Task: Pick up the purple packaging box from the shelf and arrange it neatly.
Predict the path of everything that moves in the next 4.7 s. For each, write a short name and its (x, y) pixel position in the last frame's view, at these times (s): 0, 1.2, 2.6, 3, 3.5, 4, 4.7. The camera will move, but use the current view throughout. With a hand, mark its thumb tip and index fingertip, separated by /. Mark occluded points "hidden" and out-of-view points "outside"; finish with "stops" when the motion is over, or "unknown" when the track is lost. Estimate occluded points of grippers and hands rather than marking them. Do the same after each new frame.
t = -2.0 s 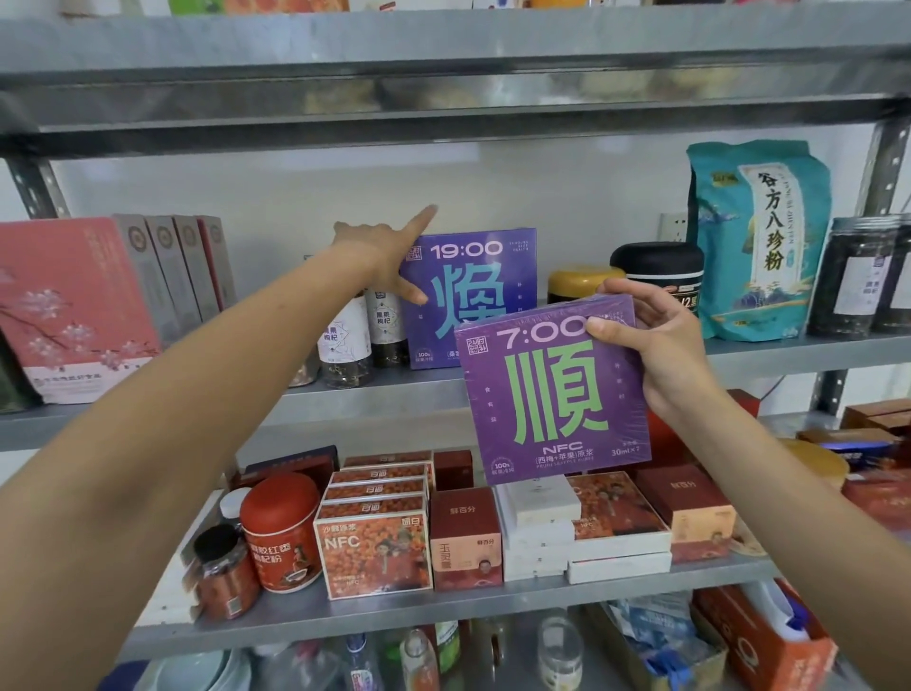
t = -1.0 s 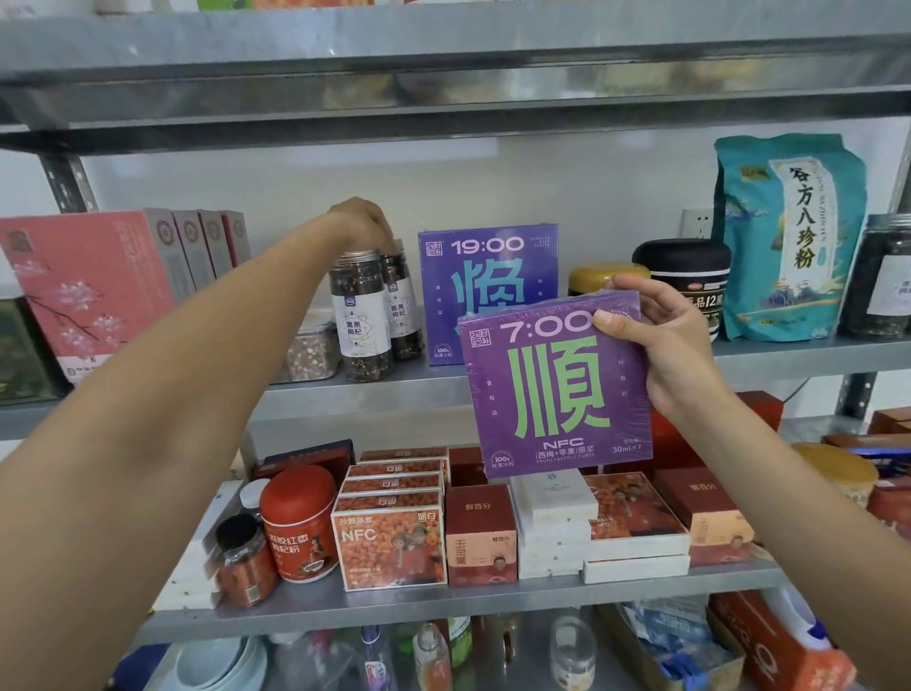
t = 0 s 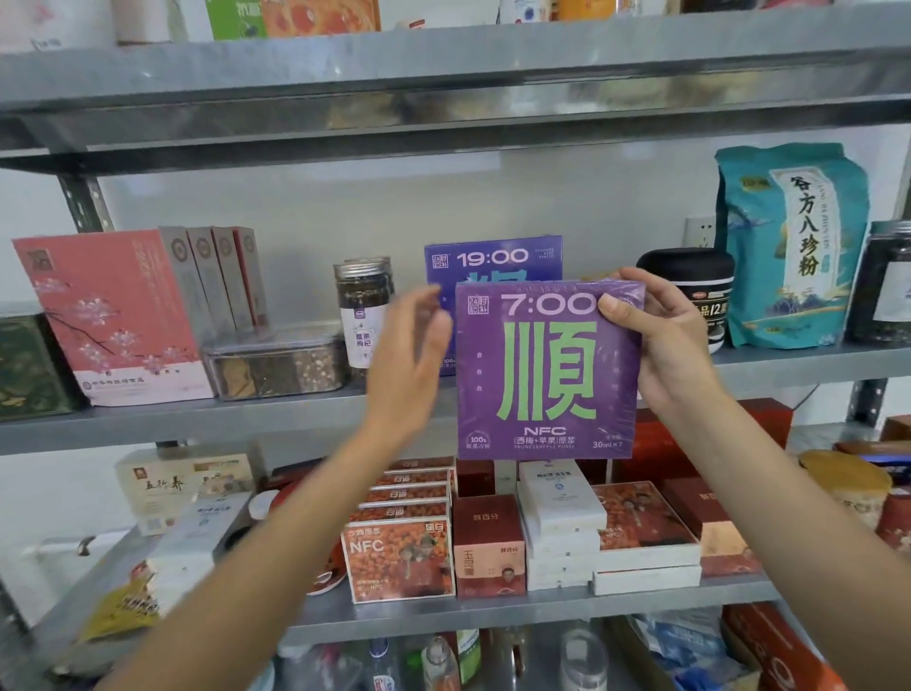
purple 7:00 box with green character: (548, 370) (474, 364) (524, 335) (546, 363) (509, 315) (499, 308) (492, 307)
left hand: (451, 308)/(446, 293) (531, 367)/(510, 345) (581, 369)/(533, 308) (512, 374)/(495, 321) (465, 303)/(435, 262) (468, 358)/(423, 303) (466, 353)/(416, 302)
right hand: (602, 294)/(616, 276) (492, 485)/(506, 384) (517, 490)/(539, 362) (573, 405)/(582, 363) (523, 343)/(558, 317) (525, 361)/(568, 322) (523, 363)/(550, 323)

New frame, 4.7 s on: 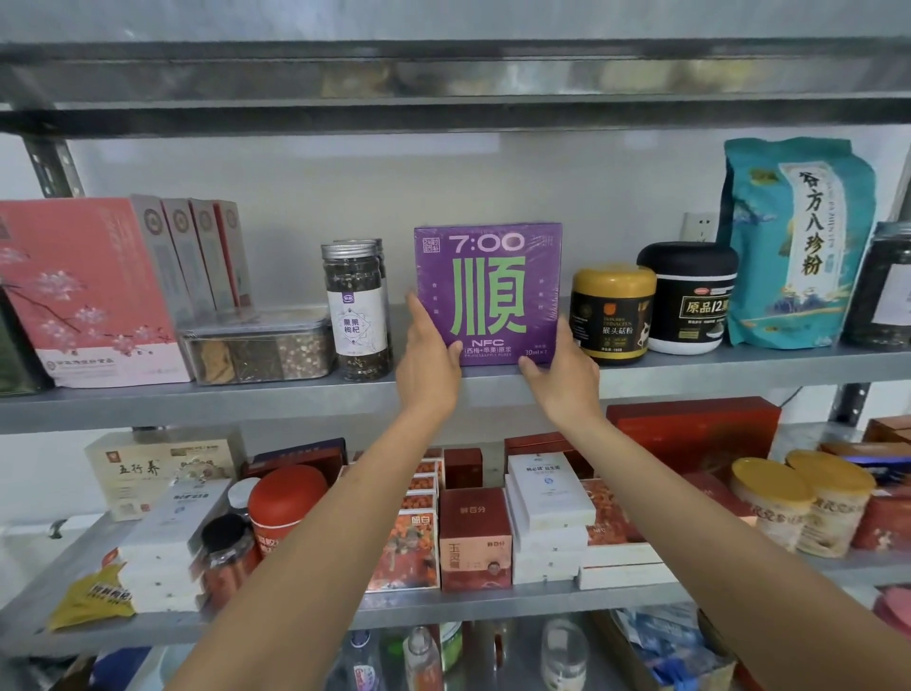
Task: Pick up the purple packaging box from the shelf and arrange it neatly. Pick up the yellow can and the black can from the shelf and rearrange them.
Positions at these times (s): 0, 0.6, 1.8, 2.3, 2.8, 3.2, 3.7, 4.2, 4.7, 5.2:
black can with yellow lid: (612, 313) (612, 313) (572, 455) (585, 487) (553, 507) (568, 522) (561, 524) (572, 541) (577, 545) (580, 540)
left hand: (458, 343)/(407, 287) (479, 416)/(455, 367) (527, 403)/(571, 427) (515, 452)/(567, 474) (514, 470)/(598, 505) (523, 480)/(554, 492) (520, 498)/(588, 521) (541, 500)/(596, 529) (563, 476)/(578, 480) (551, 478)/(607, 537)
right hand: (518, 355)/(547, 314) (591, 311)/(645, 265) (576, 444)/(606, 370) (578, 578)/(625, 403) (581, 590)/(596, 440) (581, 610)/(608, 440) (573, 602)/(597, 447) (580, 590)/(611, 424) (582, 649)/(579, 454) (576, 600)/(605, 437)

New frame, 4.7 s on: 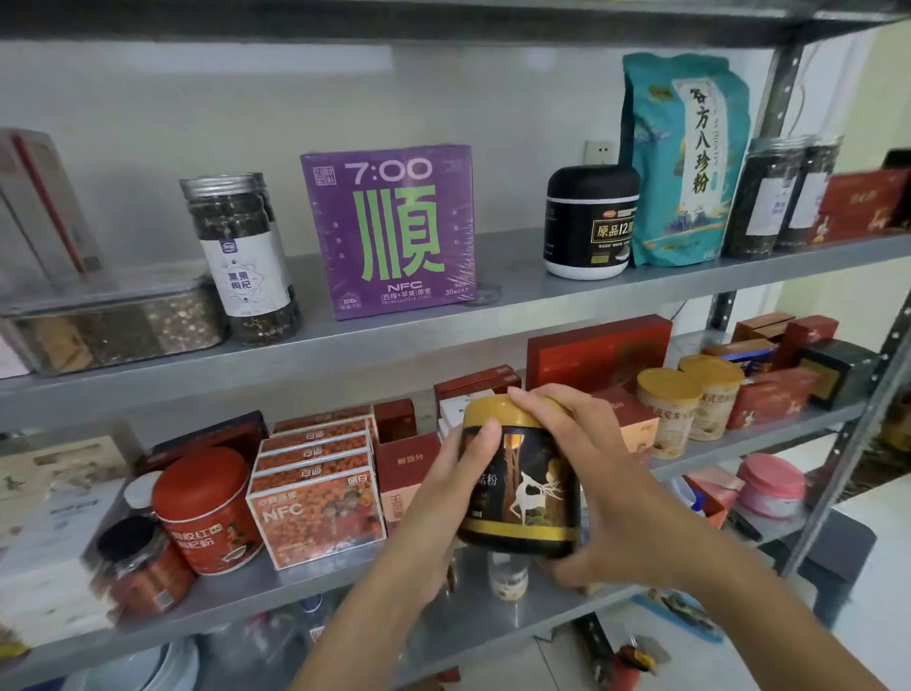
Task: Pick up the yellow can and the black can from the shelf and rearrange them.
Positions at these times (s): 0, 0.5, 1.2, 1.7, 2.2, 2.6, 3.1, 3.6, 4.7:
black can with yellow lid: (518, 476) (519, 470) (549, 399) (585, 326) (575, 276) (530, 248) (521, 243) stops
black can with white base: (591, 222) (591, 222) (591, 222) (591, 222) (591, 222) (591, 222) (591, 222) (587, 225) (662, 318)
left hand: (499, 412)/(512, 414) (486, 416)/(543, 462) (514, 384)/(567, 396) (582, 309)/(568, 312) (517, 298)/(496, 276) (498, 338)/(474, 283) (490, 339)/(473, 284) (490, 342)/(473, 286) (659, 273)/(627, 275)
right hand: (531, 569)/(513, 388) (522, 528)/(535, 368) (580, 486)/(609, 312) (600, 399)/(632, 234) (573, 338)/(599, 205) (531, 313)/(540, 197) (572, 200)/(599, 145) (566, 212)/(596, 164) (694, 331)/(723, 229)

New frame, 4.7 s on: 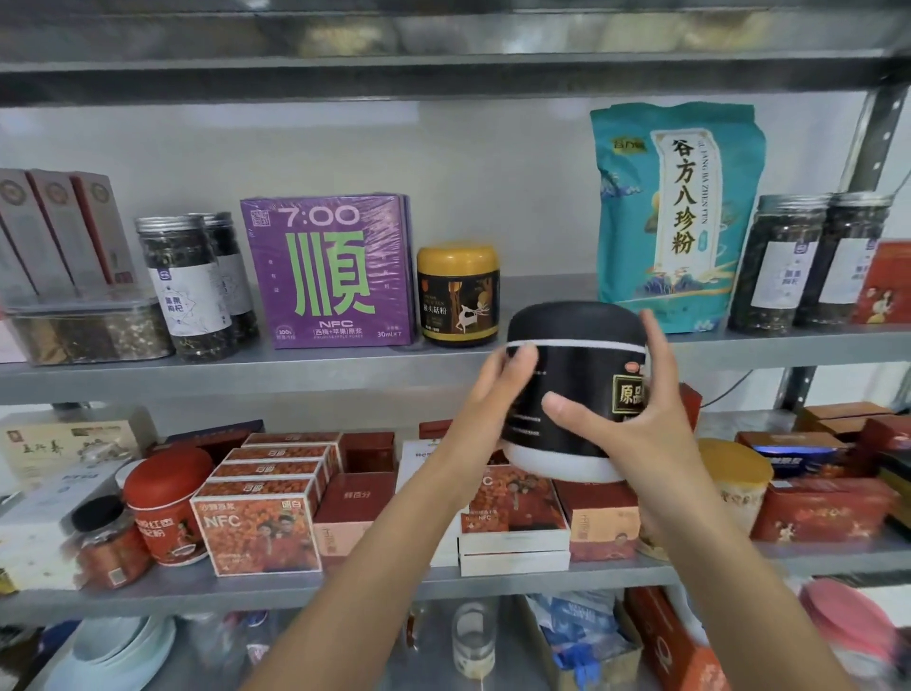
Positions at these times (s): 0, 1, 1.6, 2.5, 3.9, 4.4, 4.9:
black can with white base: (576, 392) (595, 504) (583, 480) (570, 472) (551, 428) (580, 324) (552, 286)
left hand: (536, 341)/(546, 339) (569, 441)/(581, 445) (489, 421)/(551, 441) (496, 420)/(536, 432) (517, 381)/(520, 363) (498, 340)/(459, 267) (443, 357)/(421, 302)
right hand: (545, 414)/(640, 299) (581, 591)/(620, 427) (568, 580)/(642, 406) (545, 555)/(586, 397) (553, 481)/(596, 350) (524, 383)/(658, 260) (512, 319)/(599, 236)

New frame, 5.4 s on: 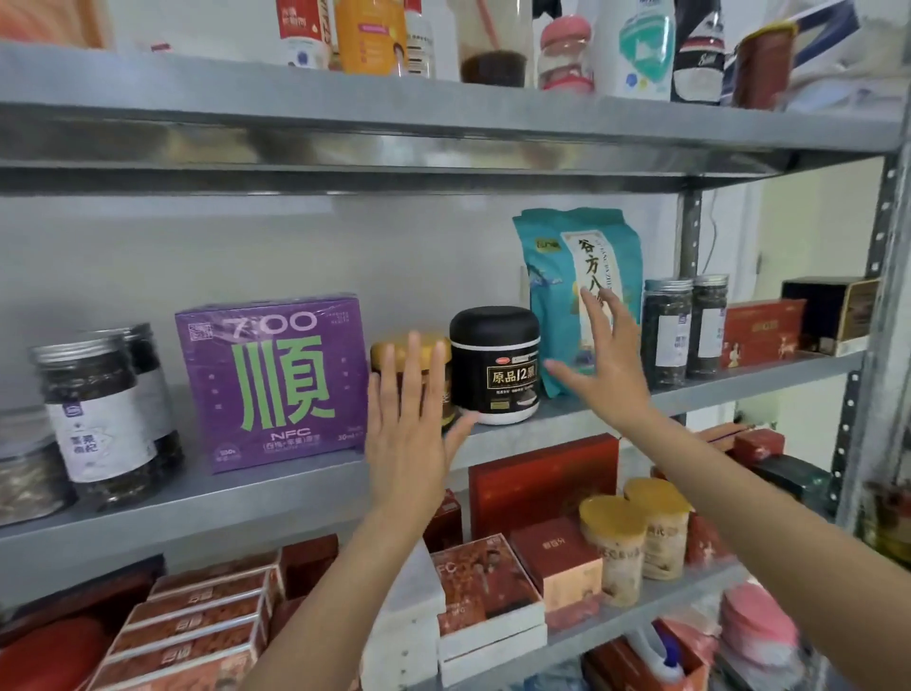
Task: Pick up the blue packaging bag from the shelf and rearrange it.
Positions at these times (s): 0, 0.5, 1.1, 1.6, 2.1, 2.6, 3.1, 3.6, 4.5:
teal-blue powder bag: (584, 299) (593, 305) (589, 314) (595, 322) (594, 323) (596, 320) (626, 281) (681, 376) (686, 558)
left hand: (470, 407)/(427, 343) (543, 366)/(514, 300) (539, 366)/(510, 302) (538, 366)/(512, 305) (538, 364)/(512, 303) (539, 364)/(511, 305) (545, 365)/(516, 300) (663, 460)/(610, 372) (716, 672)/(667, 594)
right hand: (544, 358)/(587, 290) (578, 344)/(576, 244) (598, 341)/(586, 245) (605, 338)/(581, 250) (629, 335)/(606, 268) (628, 334)/(635, 291) (664, 304)/(681, 257) (711, 400)/(731, 329) (762, 676)/(702, 614)

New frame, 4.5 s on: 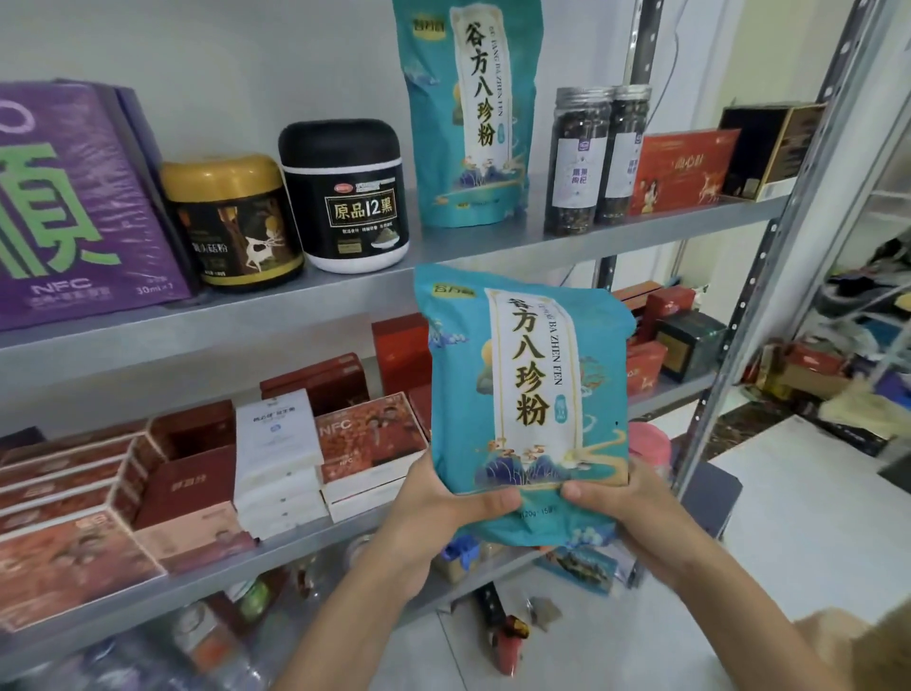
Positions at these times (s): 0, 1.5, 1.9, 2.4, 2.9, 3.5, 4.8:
teal-blue powder bag: (527, 406) (540, 424) (485, 414) (537, 394) (550, 382) (541, 323) (425, 358)
left hand: (528, 505)/(508, 440) (554, 463)/(496, 394) (508, 437)/(495, 408) (518, 439)/(495, 394) (528, 461)/(501, 388) (662, 303)/(558, 249) (365, 272)/(391, 255)
right hand: (563, 507)/(541, 456) (519, 509)/(546, 480) (490, 541)/(513, 439) (569, 499)/(554, 457) (592, 464)/(568, 425) (539, 431)/(573, 376) (569, 179)/(543, 120)

